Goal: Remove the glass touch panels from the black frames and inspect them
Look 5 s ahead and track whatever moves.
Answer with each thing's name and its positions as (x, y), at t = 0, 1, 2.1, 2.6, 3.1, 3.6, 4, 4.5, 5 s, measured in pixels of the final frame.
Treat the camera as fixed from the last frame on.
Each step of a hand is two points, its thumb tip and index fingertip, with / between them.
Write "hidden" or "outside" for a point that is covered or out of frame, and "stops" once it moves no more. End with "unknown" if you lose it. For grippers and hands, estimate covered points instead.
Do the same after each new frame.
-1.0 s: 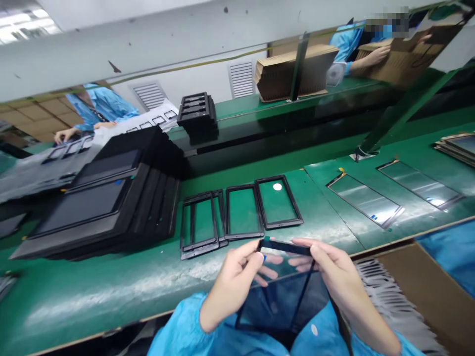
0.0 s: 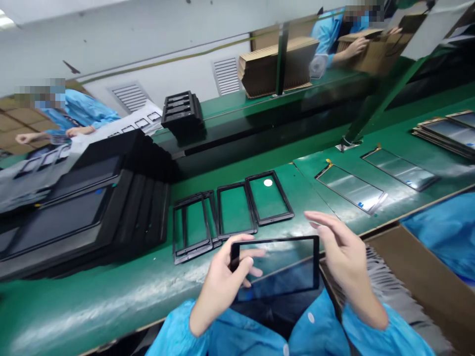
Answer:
glass touch panel in black frame: (275, 267) (269, 240) (270, 239) (263, 254) (278, 240) (286, 247) (290, 249) (275, 255) (263, 283)
left hand: (253, 253)/(250, 236) (247, 262)/(253, 242) (254, 290)/(256, 241) (240, 236)/(239, 217) (224, 245)/(238, 237) (233, 249)/(247, 240) (254, 246)/(262, 236) (252, 243)/(259, 232) (237, 255)/(249, 253)
right hand: (311, 227)/(300, 220) (276, 234)/(287, 206) (276, 232)/(285, 209) (270, 246)/(277, 217) (283, 244)/(286, 232) (289, 251)/(294, 240) (287, 261)/(291, 249) (269, 266)/(272, 254) (275, 248)/(270, 228)

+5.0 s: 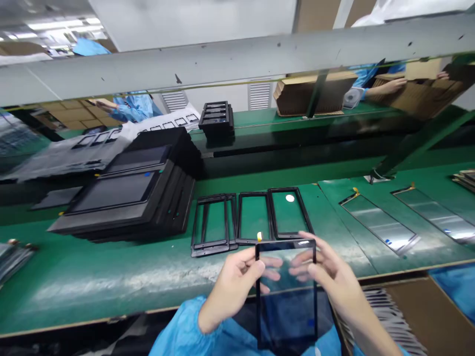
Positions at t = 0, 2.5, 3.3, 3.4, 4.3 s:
glass touch panel in black frame: (286, 295) (115, 192) stops
glass touch panel with blue tab: hidden (337, 225) (337, 225) (337, 225) (374, 284)
black rectangular frame: (290, 213) (290, 213) (291, 213) (295, 211) (273, 252)
left hand: (270, 258)/(277, 260) (232, 176)/(230, 174) (282, 185)/(277, 182) (283, 183)/(279, 180) (254, 230)/(252, 214)
right hand: (305, 262)/(298, 241) (266, 279)/(256, 277) (285, 284)/(273, 279) (305, 264)/(291, 256) (389, 286)/(380, 268)

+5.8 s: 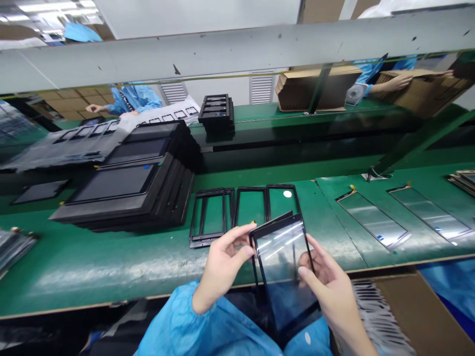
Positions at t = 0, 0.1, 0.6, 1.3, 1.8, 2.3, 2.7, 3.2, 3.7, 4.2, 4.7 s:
glass touch panel with blue tab: (289, 277) (287, 276) (283, 276) (281, 272) (281, 272) (279, 274) (282, 283) (282, 283) (280, 272) (279, 273) (281, 277)
black rectangular frame: (278, 269) (281, 274) (279, 275) (277, 268) (278, 269) (279, 271) (283, 281) (283, 281) (282, 270) (282, 271) (282, 275)
left hand: (256, 246)/(256, 226) (256, 247)/(255, 226) (256, 246)/(254, 225) (257, 243)/(254, 221) (256, 243)/(253, 222) (256, 245)/(255, 228) (257, 255)/(257, 237) (260, 256)/(263, 241) (257, 250)/(255, 235) (256, 252)/(246, 235) (262, 250)/(268, 236)
right hand: (300, 264)/(304, 236) (299, 263)/(304, 236) (295, 263)/(301, 236) (293, 262)/(300, 236) (294, 262)/(299, 236) (306, 257)/(308, 232) (305, 238)/(298, 235) (300, 245)/(296, 243) (320, 245)/(310, 256) (325, 243)/(318, 265) (314, 257)/(308, 251)

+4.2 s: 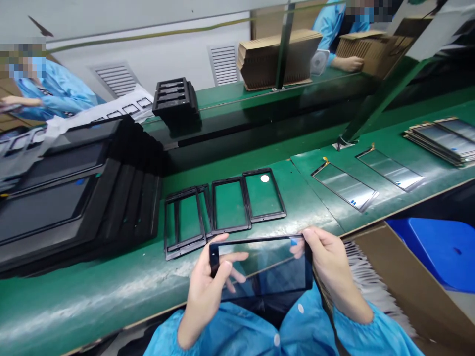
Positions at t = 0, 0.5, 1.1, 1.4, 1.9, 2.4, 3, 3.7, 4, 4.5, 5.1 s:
glass touch panel with blue tab: (260, 267) (262, 271) (249, 288) (268, 287) (270, 286) (276, 269) (274, 270) (278, 240) (280, 242) (280, 241) (266, 261)
black rectangular frame: (260, 267) (262, 271) (249, 288) (268, 287) (270, 286) (276, 269) (274, 270) (278, 240) (280, 242) (280, 241) (266, 261)
left hand: (231, 254)/(222, 236) (239, 250)/(242, 233) (261, 258)/(272, 249) (249, 245)/(259, 236) (245, 250)/(251, 240) (248, 252)/(247, 234) (238, 251)/(241, 230) (256, 255)/(262, 241) (260, 262)/(266, 247) (265, 294)/(268, 247) (244, 235)/(247, 220)
right hand: (301, 226)/(298, 249) (292, 244)/(287, 237) (276, 255)/(268, 240) (292, 230)/(278, 235) (294, 232)/(279, 241) (304, 228)/(295, 221) (307, 240)/(304, 233) (289, 235)/(295, 212) (290, 236)/(297, 213) (288, 238)/(300, 214) (276, 251)/(287, 223)

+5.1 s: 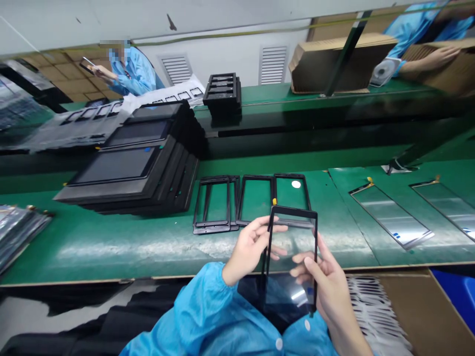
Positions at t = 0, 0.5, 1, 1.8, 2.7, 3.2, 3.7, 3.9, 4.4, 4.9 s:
glass touch panel with blue tab: (291, 262) (303, 243) (310, 254) (297, 258) (298, 254) (155, 179) (116, 163) stops
black rectangular frame: (291, 262) (303, 243) (310, 254) (297, 258) (298, 254) (155, 179) (116, 163) stops
glass touch panel with blue tab: (391, 216) (391, 216) (391, 216) (391, 216) (391, 216) (391, 216) (391, 216) (391, 216) (404, 256) (383, 265)
black rectangular frame: (293, 199) (293, 199) (293, 199) (293, 199) (293, 199) (293, 199) (293, 199) (293, 199) (290, 198) (307, 210)
left hand: (275, 230)/(277, 218) (264, 239)/(269, 232) (264, 237)/(270, 236) (281, 239)/(290, 232) (271, 247)/(270, 224) (95, 168)/(93, 152) (77, 157)/(72, 153) (166, 161)/(172, 154) (286, 174)/(281, 168) (284, 175)/(283, 167)
right hand: (303, 256)/(315, 233) (317, 249)/(316, 237) (313, 267)/(312, 256) (296, 272)/(291, 263) (328, 259)/(334, 237) (277, 258)/(261, 254) unknown

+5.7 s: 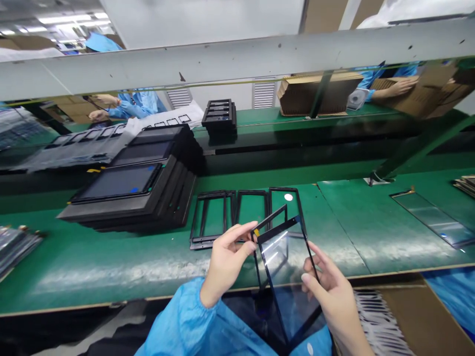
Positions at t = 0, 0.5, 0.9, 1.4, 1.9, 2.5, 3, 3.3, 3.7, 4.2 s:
glass touch panel with blue tab: (292, 282) (284, 271) (282, 269) (282, 264) (293, 279) (299, 281) (290, 268) (294, 270) (294, 272) (289, 277)
black rectangular frame: (273, 259) (281, 268) (283, 274) (283, 271) (286, 289) (291, 289) (280, 276) (284, 277) (284, 279) (283, 291)
left hand: (257, 243)/(257, 224) (258, 244)/(257, 225) (258, 242)/(257, 224) (258, 240)/(256, 224) (261, 258)/(264, 242) (277, 279)/(285, 242) (255, 249)/(252, 238) (254, 248)/(248, 239) (252, 249)/(247, 234) (278, 263)/(285, 262)
right hand: (303, 269)/(307, 244) (301, 272)/(309, 247) (300, 272)/(306, 246) (299, 272)/(306, 247) (311, 245)/(304, 240) (289, 261)/(286, 249) (324, 251)/(316, 270) (328, 248)/(320, 269) (323, 258)/(315, 253) (320, 266)/(314, 263)

